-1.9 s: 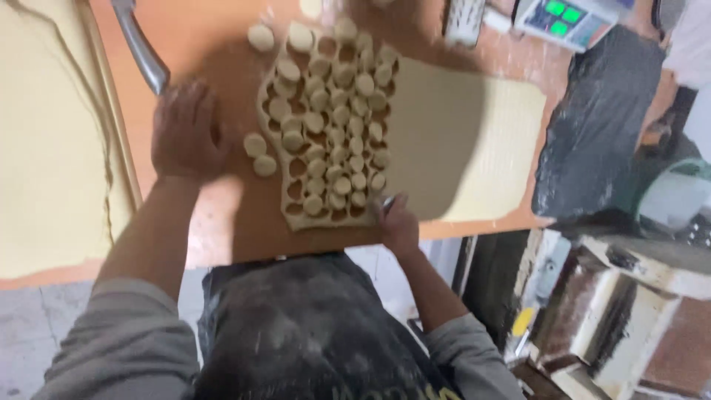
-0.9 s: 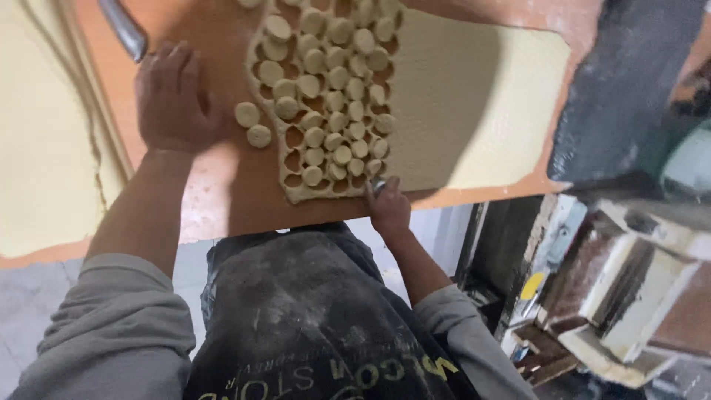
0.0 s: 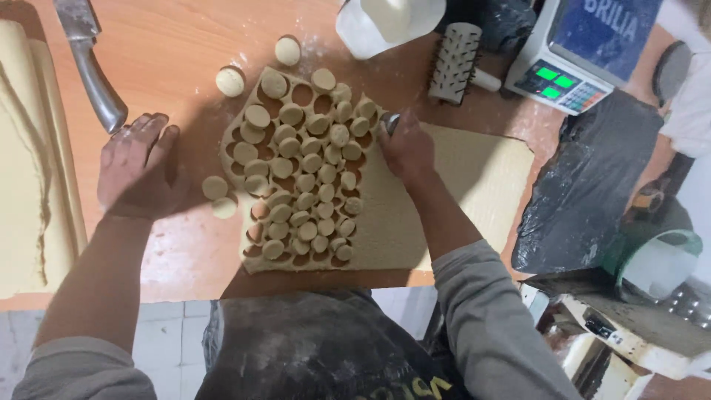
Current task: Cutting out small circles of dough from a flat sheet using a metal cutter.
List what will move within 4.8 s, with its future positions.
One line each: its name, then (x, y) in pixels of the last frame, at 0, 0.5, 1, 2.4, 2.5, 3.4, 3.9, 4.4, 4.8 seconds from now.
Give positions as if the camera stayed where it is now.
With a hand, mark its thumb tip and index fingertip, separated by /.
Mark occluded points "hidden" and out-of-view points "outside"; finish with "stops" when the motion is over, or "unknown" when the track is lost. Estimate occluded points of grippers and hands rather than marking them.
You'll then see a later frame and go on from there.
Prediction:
small round metal dough cutter: (390, 123) (393, 132) (399, 133) (389, 182) (378, 195) (368, 213) (388, 208) (362, 230) (364, 251)
left hand: (183, 170)/(174, 133) (166, 167)/(165, 141) (171, 165)/(166, 137) (172, 174)/(162, 140) (174, 168)/(166, 130) (178, 166)/(164, 137) (167, 169)/(164, 142) (175, 167)/(165, 139) (175, 170)/(163, 141)
right hand: (382, 128)/(405, 119) (392, 136)/(399, 131) (400, 127)/(395, 133) (381, 183)/(394, 185) (365, 193)/(389, 190) (355, 216)/(379, 210) (391, 205)/(393, 211) (357, 228)/(377, 220) (356, 248)/(377, 244)

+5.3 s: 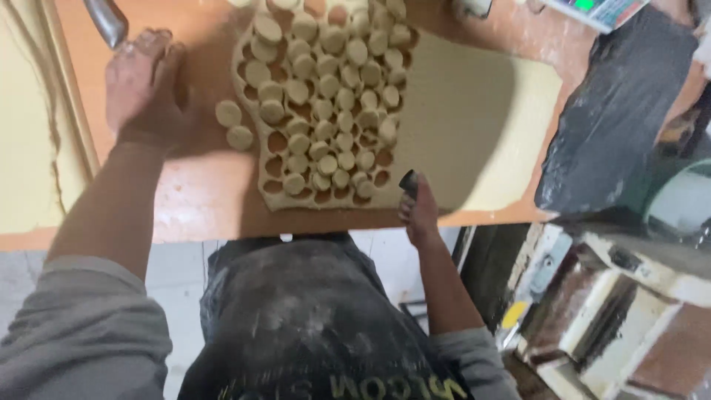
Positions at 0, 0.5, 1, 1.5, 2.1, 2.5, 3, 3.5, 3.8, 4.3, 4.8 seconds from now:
small round metal dough cutter: (410, 182) (382, 195) (413, 178) (458, 41) (437, 33) (424, 49) (433, 67) (444, 74) (417, 101) (435, 108) (423, 122)
left hand: (165, 74)/(150, 38) (171, 93)/(168, 59) (176, 86)/(173, 52) (193, 85)/(183, 45) (187, 72)/(176, 47) (183, 74)/(177, 43) (170, 80)/(170, 53) (186, 88)/(176, 57) (183, 82)/(175, 51) (175, 94)/(173, 57) (179, 99)/(174, 64)
right hand: (415, 177)/(404, 180) (372, 202)/(394, 194) (427, 174)/(415, 182) (447, 40)/(464, 38) (441, 18)/(464, 19) (412, 60)/(443, 32) (426, 78)/(433, 72) (440, 67)/(434, 78) (406, 103)/(433, 85) (439, 106)/(445, 109) (422, 118)/(427, 124)

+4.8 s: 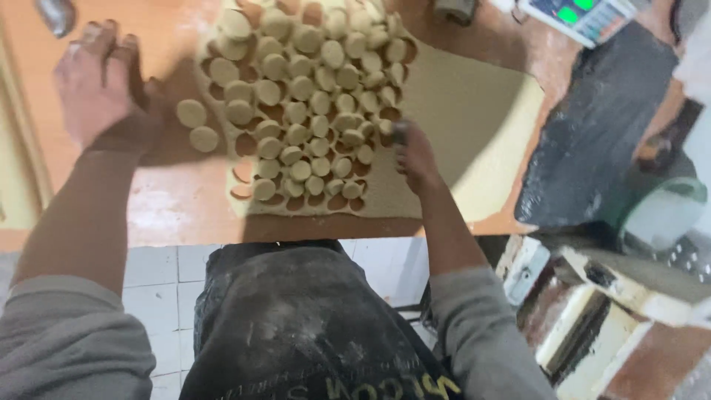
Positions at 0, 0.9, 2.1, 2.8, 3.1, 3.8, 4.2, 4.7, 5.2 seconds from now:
small round metal dough cutter: (400, 134) (394, 181) (399, 202) (407, 185) (439, 130) (438, 46) (427, 74) (432, 101) (439, 103)
left hand: (136, 97)/(128, 60) (135, 95)/(133, 62) (140, 99)/(133, 66) (147, 92)/(131, 53) (164, 93)/(146, 52) (157, 96)/(136, 60) (161, 90)/(135, 54) (162, 87)/(138, 53) (157, 92)/(138, 54)
right hand: (399, 131)/(405, 137) (389, 174)/(406, 175) (407, 203)/(399, 207) (415, 193)/(407, 192) (439, 120)/(444, 129) (446, 45)/(454, 54) (414, 83)/(442, 70) (427, 92)/(446, 92) (439, 92)/(439, 100)

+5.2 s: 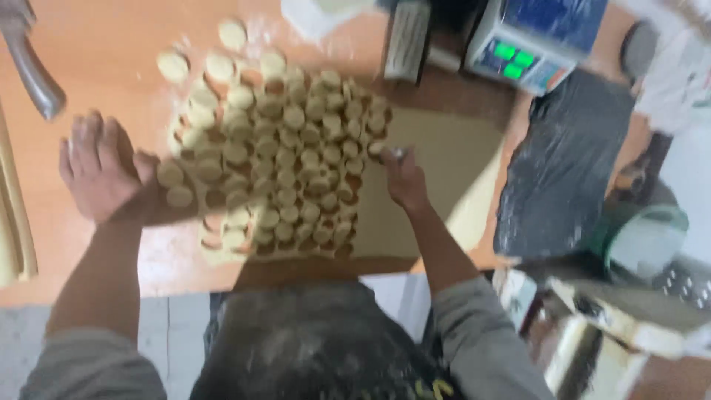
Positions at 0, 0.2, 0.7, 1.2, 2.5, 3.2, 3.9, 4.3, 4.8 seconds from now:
small round metal dough cutter: (392, 154) (377, 171) (383, 186) (392, 194) (391, 241) (395, 249) (393, 250) (410, 214) (421, 112)
left hand: (127, 163)/(109, 134) (130, 163)/(111, 136) (132, 173)/(113, 140) (134, 166)/(114, 140) (141, 173)/(121, 139) (318, 321)/(321, 315) outside outside (214, 230)/(193, 220)
right hand: (389, 146)/(394, 151) (368, 169)/(389, 162) (382, 184)/(392, 183) (382, 192)/(382, 194) (384, 240)/(394, 224) (394, 243)/(397, 243) (390, 259)/(387, 245) (416, 209)/(418, 208) (408, 116)/(428, 116)

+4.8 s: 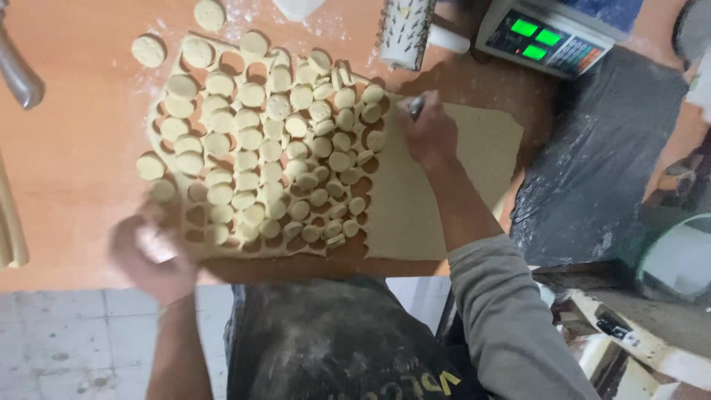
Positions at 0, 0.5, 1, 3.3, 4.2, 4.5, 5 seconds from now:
small round metal dough cutter: (414, 107) (425, 111) (394, 129) (382, 212) (375, 228) (390, 239) (403, 232)
left hand: (179, 231)/(156, 220) (159, 227)/(126, 213) (160, 225)/(129, 215) (161, 230)/(124, 221) (168, 236)/(125, 226) stops
right hand: (397, 111)/(423, 111) (417, 86)/(424, 79) (381, 124)/(411, 113) (371, 204)/(394, 200) (378, 222)/(394, 219) (380, 236)/(401, 234) (402, 229)/(406, 215)

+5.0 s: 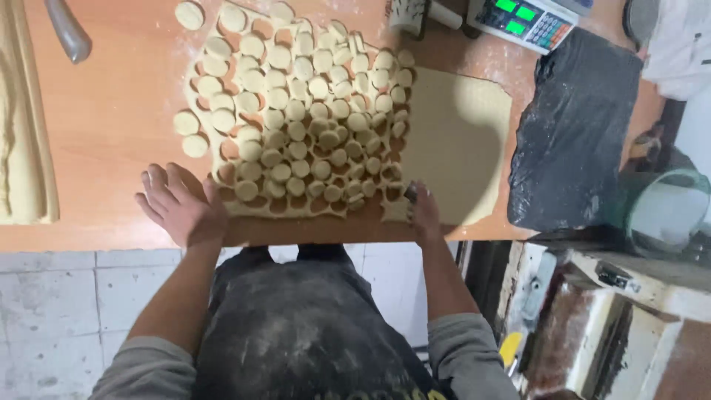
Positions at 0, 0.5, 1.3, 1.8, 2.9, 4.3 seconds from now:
small round metal dough cutter: (412, 192) (394, 209) (444, 129) (428, 69) (428, 88) (415, 141)
left hand: (207, 176)/(164, 163) (215, 185)/(175, 169) (216, 173)/(183, 159) (211, 170)/(183, 160) (210, 168)/(175, 155) (213, 180)/(178, 168)
right hand: (412, 187)/(413, 179) (388, 207)/(404, 209) (445, 131)/(442, 130) (420, 74)/(446, 63) (424, 97)/(434, 90) (406, 143)/(425, 140)

